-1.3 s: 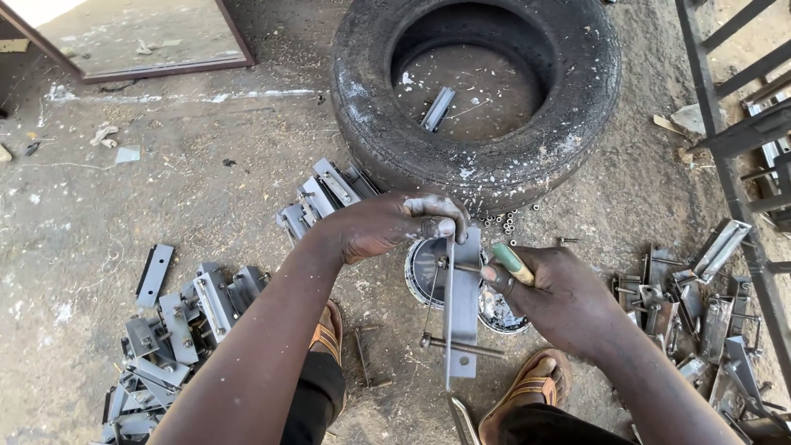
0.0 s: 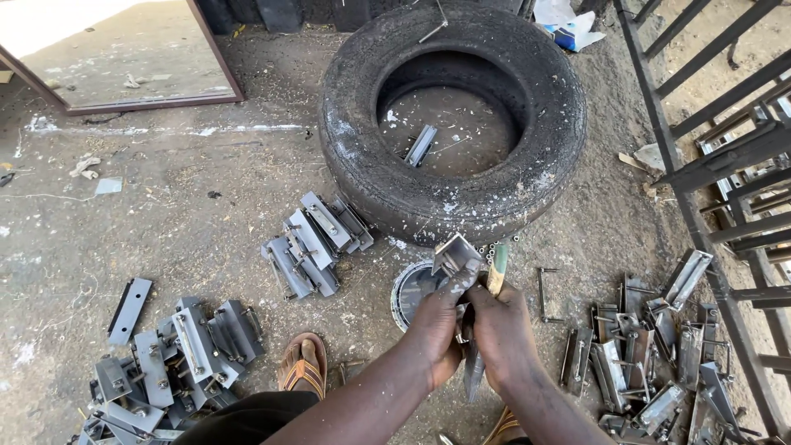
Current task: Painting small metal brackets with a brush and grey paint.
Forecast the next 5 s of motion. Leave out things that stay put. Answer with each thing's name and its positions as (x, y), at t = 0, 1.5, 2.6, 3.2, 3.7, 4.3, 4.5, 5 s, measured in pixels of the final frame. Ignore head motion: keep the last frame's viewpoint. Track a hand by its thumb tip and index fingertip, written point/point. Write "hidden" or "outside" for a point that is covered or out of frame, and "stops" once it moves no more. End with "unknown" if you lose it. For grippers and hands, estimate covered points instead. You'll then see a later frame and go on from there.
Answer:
grey metal angle bracket with bolts: (460, 274) (346, 247) (395, 266) (406, 265) (403, 259) (403, 240) (407, 233) (433, 236)
paintbrush with green-tipped wooden handle: (487, 309) (436, 287) (520, 267) (459, 296) (459, 292) (480, 282) (479, 277) (576, 245)
left hand: (476, 262)/(475, 280) (361, 260)/(313, 239) (421, 276)/(350, 235) (415, 274)/(365, 231) (429, 282)/(366, 241) (442, 270)/(378, 235) (444, 269)/(378, 222) (435, 283)/(394, 214)
right hand: (470, 281)/(469, 307) (416, 296)/(424, 295) (500, 275)/(504, 258) (451, 305)/(442, 291) (446, 301)/(444, 290) (470, 291)/(464, 275) (473, 286)/(465, 264) (557, 257)/(557, 225)

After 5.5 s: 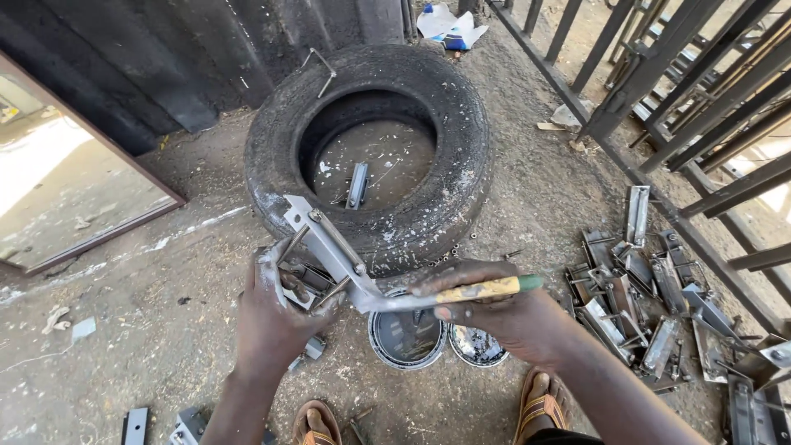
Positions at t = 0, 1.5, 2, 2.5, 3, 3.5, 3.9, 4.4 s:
grey metal angle bracket with bolts: (330, 251) (333, 259) (342, 266) (348, 275) (368, 291) (432, 336) (439, 334) (396, 322)
paintbrush with green-tipped wooden handle: (445, 295) (436, 287) (448, 277) (466, 273) (465, 260) (498, 218) (497, 227) (485, 241)
left hand: (346, 305)/(297, 251) (345, 320)/(279, 250) (357, 323)/(294, 253) (360, 328)/(312, 265) (383, 349)/(338, 283) (433, 400)/(402, 316) (430, 400)/(411, 320) (407, 347)/(370, 319)
right hand: (438, 313)/(423, 292) (434, 289)/(428, 283) (436, 292)/(430, 281) (466, 289)/(453, 272) (453, 272)/(444, 248) (484, 224)/(485, 215) (482, 236)/(481, 230) (470, 250)/(466, 257)

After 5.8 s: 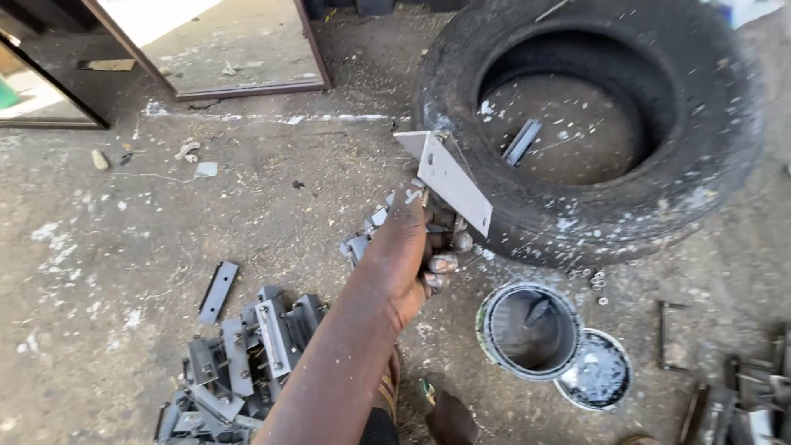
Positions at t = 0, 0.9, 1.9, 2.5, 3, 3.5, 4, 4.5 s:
grey metal angle bracket with bolts: (447, 180) (573, 279) (603, 291) (620, 297) (614, 291) (613, 288) (631, 282) (634, 282)
paintbrush with green-tipped wooden handle: (433, 396) (749, 388) (716, 370) (728, 372) (722, 367) (735, 373) (737, 376) (743, 371)
left hand: (415, 172)/(462, 223) (553, 236)/(580, 287) (570, 249)/(595, 303) (606, 245)/(637, 345) (597, 251)/(640, 315) (590, 254)/(608, 289) (599, 247)/(625, 325) (605, 254)/(635, 325)
right hand: (421, 397)/(431, 390) (713, 334)/(689, 330) (672, 309)/(661, 322) (679, 312)/(663, 319) (682, 309)/(665, 320) (691, 315)/(670, 330) (696, 312)/(677, 324) (709, 316)/(696, 306)

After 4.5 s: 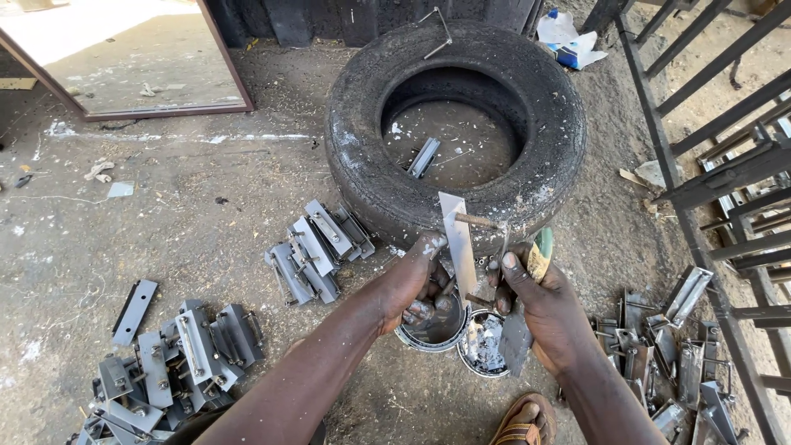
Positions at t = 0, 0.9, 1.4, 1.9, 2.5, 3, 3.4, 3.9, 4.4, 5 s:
grey metal angle bracket with bolts: (460, 245) (468, 250) (468, 259) (463, 253) (485, 253) (484, 262) (489, 270) (483, 282) (483, 279) (492, 279)
paintbrush with green-tipped wooden handle: (526, 298) (525, 276) (532, 277) (508, 283) (560, 267) (550, 277) (545, 276) (534, 284) (544, 282) (551, 279)
left hand: (434, 224)/(465, 277) (460, 239)/(469, 287) (461, 250)/(467, 284) (444, 247)/(459, 282) (464, 245)/(467, 288) (471, 247)/(477, 291) (480, 260)/(488, 301) (473, 260)/(488, 304) (475, 251)/(477, 295) (461, 253)/(477, 308)
right hand: (505, 263)/(501, 259) (489, 264)/(495, 263) (495, 257)/(505, 245) (482, 268)/(490, 263) (497, 282)/(513, 228) (490, 298)/(500, 247) (482, 306)/(504, 253) (465, 313)/(504, 254) (498, 274)/(510, 240) (504, 279)/(517, 246)

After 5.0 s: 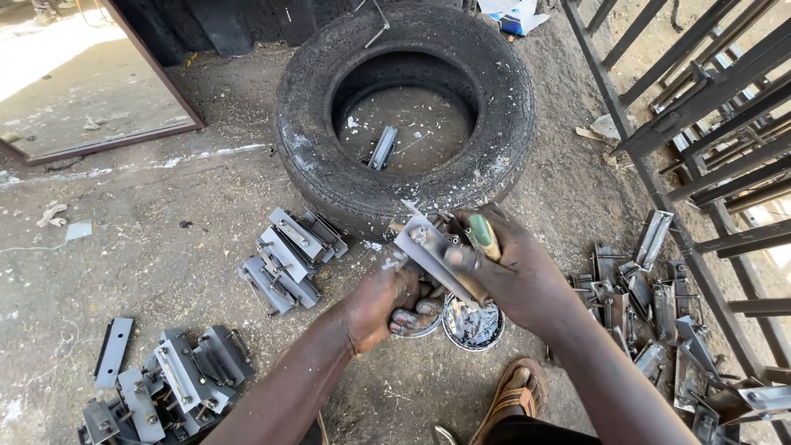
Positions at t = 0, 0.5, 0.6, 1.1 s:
grey metal angle bracket with bolts: (436, 257) (425, 267) (425, 269) (415, 233)
paintbrush with green-tipped wooden handle: (488, 247) (483, 258) (483, 258) (464, 252)
left hand: (405, 237)/(432, 288) (396, 263)/(413, 289) (403, 268)/(430, 300) (331, 221)/(343, 269)
right hand: (441, 256)/(456, 221) (424, 287)/(439, 235) (427, 281)/(438, 240) (408, 240)/(422, 219)

